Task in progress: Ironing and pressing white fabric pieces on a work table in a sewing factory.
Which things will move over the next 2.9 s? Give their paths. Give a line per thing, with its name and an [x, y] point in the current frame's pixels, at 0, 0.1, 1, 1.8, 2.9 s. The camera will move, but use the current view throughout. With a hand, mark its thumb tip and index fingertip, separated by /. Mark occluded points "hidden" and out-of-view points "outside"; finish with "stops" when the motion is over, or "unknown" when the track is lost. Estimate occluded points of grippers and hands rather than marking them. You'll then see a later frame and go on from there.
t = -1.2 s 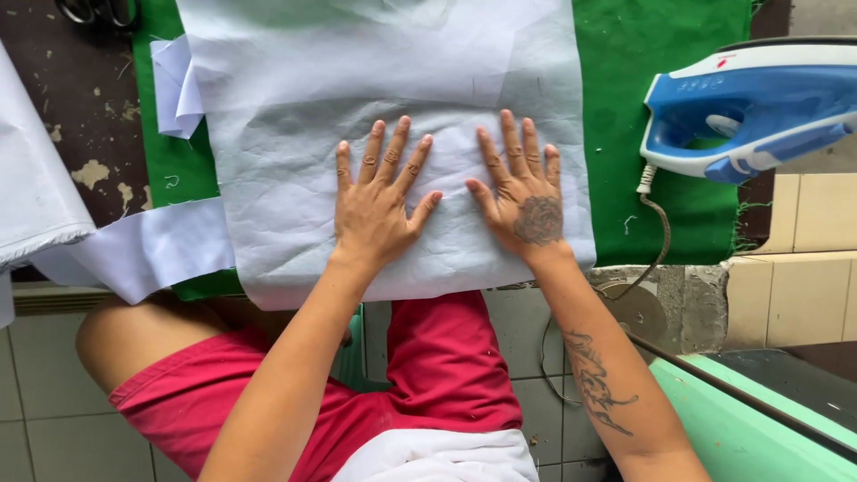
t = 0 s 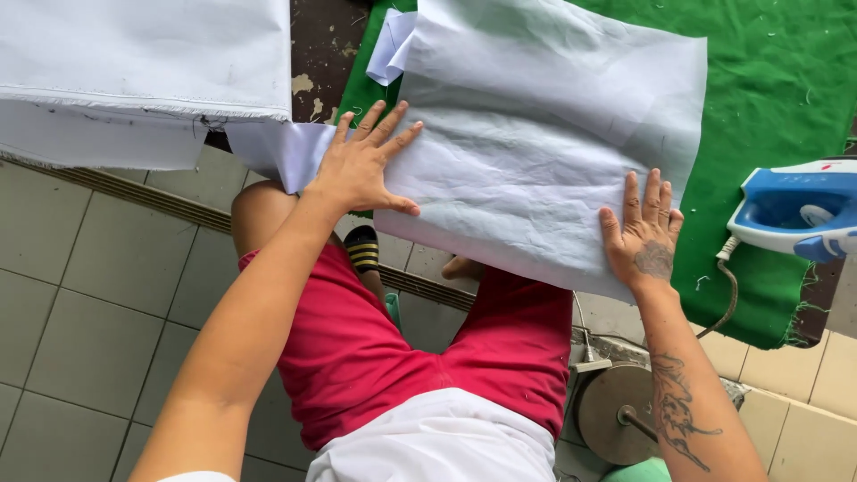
left hand: [421, 213]/[420, 127] [400, 192]/[398, 119] [532, 165]/[555, 136] [604, 221]/[619, 160] [609, 242]/[630, 180]
right hand: [604, 214]/[630, 178] [604, 215]/[630, 179] [603, 215]/[632, 177] [617, 244]/[651, 208] [603, 243]/[646, 209]

